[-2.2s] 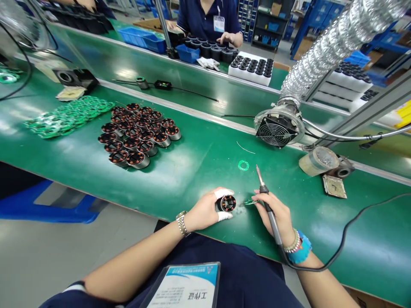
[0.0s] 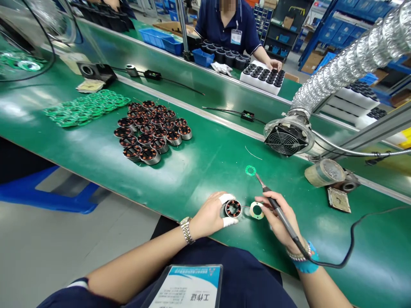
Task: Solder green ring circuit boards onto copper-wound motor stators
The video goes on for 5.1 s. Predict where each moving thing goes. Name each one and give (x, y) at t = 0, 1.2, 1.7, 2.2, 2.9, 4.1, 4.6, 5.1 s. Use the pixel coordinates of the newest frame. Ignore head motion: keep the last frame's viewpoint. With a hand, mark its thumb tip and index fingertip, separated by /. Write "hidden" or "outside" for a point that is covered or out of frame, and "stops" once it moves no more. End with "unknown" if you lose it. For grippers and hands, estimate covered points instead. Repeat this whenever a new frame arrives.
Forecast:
soldering iron: (279, 211) (270, 210) (257, 211) (251, 211) (257, 218) (262, 229) (261, 227) (254, 226)
copper-wound motor stator: (232, 209) (235, 212) (232, 211) (234, 212) (236, 213) (235, 214) (236, 218) (235, 218)
green ring circuit board: (257, 210) (249, 201) (244, 202) (238, 211) (238, 212) (236, 212) (238, 217) (236, 217)
left hand: (238, 223)/(236, 203) (239, 226)/(241, 204) (239, 223)/(235, 202) (236, 222)/(231, 205) (234, 221)/(239, 209) (233, 224)/(237, 204) (236, 234)/(235, 209) (224, 213)/(225, 216)
right hand: (260, 207)/(264, 195) (249, 206)/(252, 190) (241, 210)/(245, 194) (235, 224)/(233, 203) (241, 221)/(240, 203) (250, 222)/(249, 210) (245, 228)/(246, 209) (239, 227)/(240, 209)

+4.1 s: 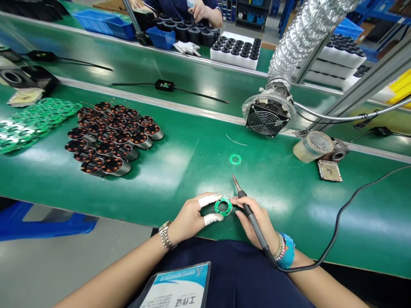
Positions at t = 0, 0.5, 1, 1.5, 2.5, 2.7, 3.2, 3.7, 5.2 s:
soldering iron: (252, 218) (250, 217) (242, 218) (245, 218) (255, 214) (245, 218) (247, 225) (245, 223) (273, 240)
copper-wound motor stator: (223, 208) (224, 212) (222, 212) (223, 212) (222, 215) (223, 215) stops
green ring circuit board: (223, 206) (225, 211) (223, 211) (224, 211) (233, 209) (226, 213) stops
left hand: (222, 218)/(224, 197) (226, 228)/(222, 204) (211, 209)/(213, 212) (211, 206)/(216, 204) (228, 226)/(224, 210) (228, 225)/(223, 211) (224, 227)/(223, 210) (221, 212)/(220, 213) (221, 210)/(217, 211)
right hand: (239, 213)/(235, 201) (234, 221)/(231, 202) (227, 220)/(226, 203) (229, 220)/(227, 203) (232, 219)/(243, 196) (225, 223)/(234, 205) (225, 225)/(232, 208) (225, 227)/(230, 206) (250, 228)/(242, 220)

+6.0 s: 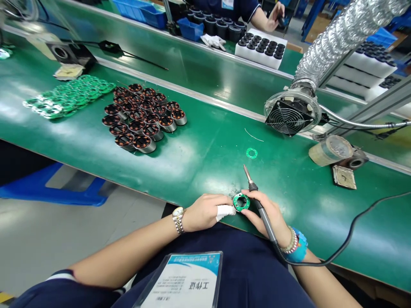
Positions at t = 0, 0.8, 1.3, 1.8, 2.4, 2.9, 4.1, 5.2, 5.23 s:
soldering iron: (263, 215) (256, 212) (256, 210) (272, 213) (291, 226) (266, 211) (257, 212) (289, 231) (288, 231)
left hand: (229, 209)/(234, 210) (239, 205)/(235, 204) (239, 206)/(235, 203) (237, 203)/(233, 203) (236, 202)/(233, 201) (237, 201)/(233, 201) (240, 207)/(235, 205) (235, 203)/(232, 203) (235, 203)/(232, 203)
right hand: (245, 210)/(245, 194) (242, 202)/(238, 195) (241, 200)/(237, 191) (253, 203)/(249, 196) (264, 215)/(255, 211) (251, 210)/(247, 197) (241, 200)/(235, 197) (263, 222)/(255, 216) (263, 222)/(255, 217)

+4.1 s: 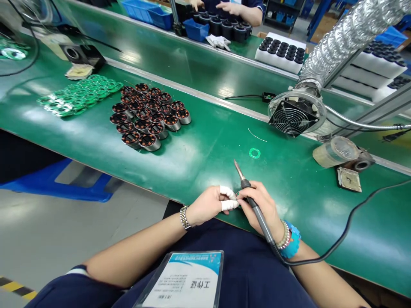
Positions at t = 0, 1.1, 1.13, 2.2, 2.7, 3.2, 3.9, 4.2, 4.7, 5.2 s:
soldering iron: (258, 212) (290, 232) (290, 232) (268, 219) (265, 214) (269, 217) (274, 216) (273, 222) (279, 220) (272, 218)
copper-wound motor stator: (238, 202) (241, 200) (241, 200) (239, 202) (239, 202) (239, 201) (244, 208) (248, 212) (246, 209) (239, 200)
left hand: (241, 206)/(236, 205) (237, 203)/(234, 203) (237, 203)/(234, 203) (244, 212)/(245, 196) (243, 212)/(244, 195) (244, 212)/(242, 194) (250, 212)/(251, 200) (254, 209)/(251, 210) (252, 217)/(251, 199) (243, 212)/(244, 187)
right hand: (243, 200)/(237, 197) (265, 222)/(256, 216) (265, 222)/(256, 216) (257, 206)/(254, 200) (254, 203)/(253, 189) (258, 206)/(256, 198) (261, 209)/(259, 202) (266, 215)/(257, 210) (264, 204)/(265, 196) (260, 204)/(262, 197)

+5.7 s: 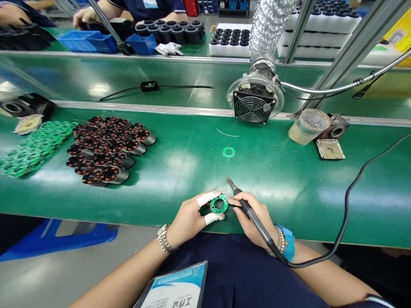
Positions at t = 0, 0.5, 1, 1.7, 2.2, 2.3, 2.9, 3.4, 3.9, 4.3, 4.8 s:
soldering iron: (252, 216) (258, 215) (238, 213) (232, 217) (232, 218) (232, 218) (231, 218) (236, 213) (232, 214) stops
copper-wound motor stator: (219, 205) (218, 205) (217, 205) (215, 207) (214, 207) (213, 208) stops
green ring circuit board: (219, 204) (218, 204) (218, 204) (215, 205) (214, 205) (214, 207) stops
left hand: (223, 216)/(221, 193) (222, 216)/(222, 194) (211, 218)/(208, 208) (203, 220)/(210, 213) (205, 216)/(208, 211) (203, 216)/(208, 213) (205, 222)/(212, 214) (201, 208)/(205, 208) (199, 213)/(203, 208) (203, 206)/(204, 218) (202, 209)/(203, 211)
right hand: (238, 209)/(233, 199) (242, 208)/(237, 197) (223, 214)/(219, 197) (218, 215)/(215, 202) (217, 215)/(214, 203) (217, 215)/(213, 203) (216, 215)/(213, 204) (217, 217)/(214, 199) (217, 215)/(211, 201) (215, 216)/(210, 202) (214, 217)/(210, 204)

